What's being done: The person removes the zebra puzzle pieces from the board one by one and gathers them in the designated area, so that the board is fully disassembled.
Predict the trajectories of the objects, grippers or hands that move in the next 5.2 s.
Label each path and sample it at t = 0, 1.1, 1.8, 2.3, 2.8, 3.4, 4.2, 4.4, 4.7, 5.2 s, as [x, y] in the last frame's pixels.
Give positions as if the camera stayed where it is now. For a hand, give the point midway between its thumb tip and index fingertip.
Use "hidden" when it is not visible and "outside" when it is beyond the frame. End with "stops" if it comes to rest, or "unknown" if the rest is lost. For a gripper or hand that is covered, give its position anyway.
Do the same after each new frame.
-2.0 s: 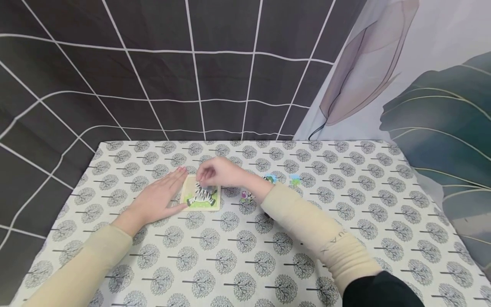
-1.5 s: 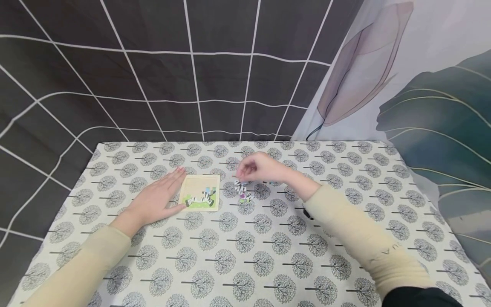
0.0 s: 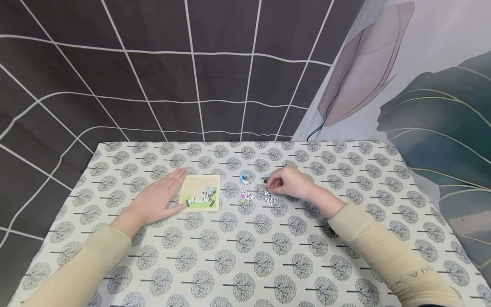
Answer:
blue puzzle piece with zebra rump: [210, 191] [210, 191] [210, 191] [211, 191] [209, 192] [209, 193] [209, 193] [209, 190] [226, 188] [278, 190]
right hand: [272, 191] [225, 188] [213, 194] [213, 194] [210, 192] [210, 196] [211, 195] [212, 193] [231, 189] [282, 193]

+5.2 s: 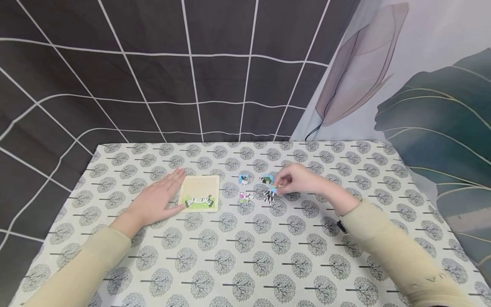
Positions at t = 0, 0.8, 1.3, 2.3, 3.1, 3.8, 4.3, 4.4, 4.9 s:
blue puzzle piece with zebra rump: [276, 190] [293, 199] stops
right hand: [280, 193] [299, 200] [284, 190] [198, 198] [190, 201] [191, 202] [190, 201] stops

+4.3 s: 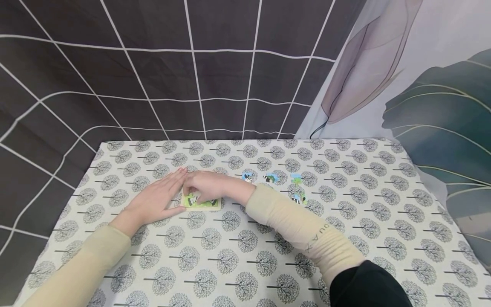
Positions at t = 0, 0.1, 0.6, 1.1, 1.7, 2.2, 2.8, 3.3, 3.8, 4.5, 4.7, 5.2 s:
green corner puzzle piece with front hoof: [190, 200] [190, 200] [189, 199] [192, 197] [238, 208] [248, 216] stops
right hand: [193, 200] [193, 200] [192, 197] [195, 193] [241, 204] [251, 212] [251, 213] [248, 209] [222, 200] [205, 201] stops

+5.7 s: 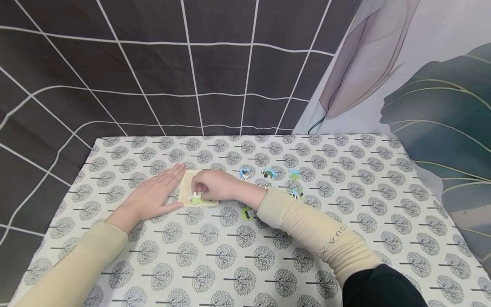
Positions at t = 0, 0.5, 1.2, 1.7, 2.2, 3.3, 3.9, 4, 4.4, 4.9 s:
green edge puzzle piece with zebra belly: [196, 199] [209, 200] [270, 211] stops
right hand: [200, 197] [213, 194] [273, 206] [276, 209] [253, 193] [210, 196] [211, 199] [210, 199] [210, 193] unknown

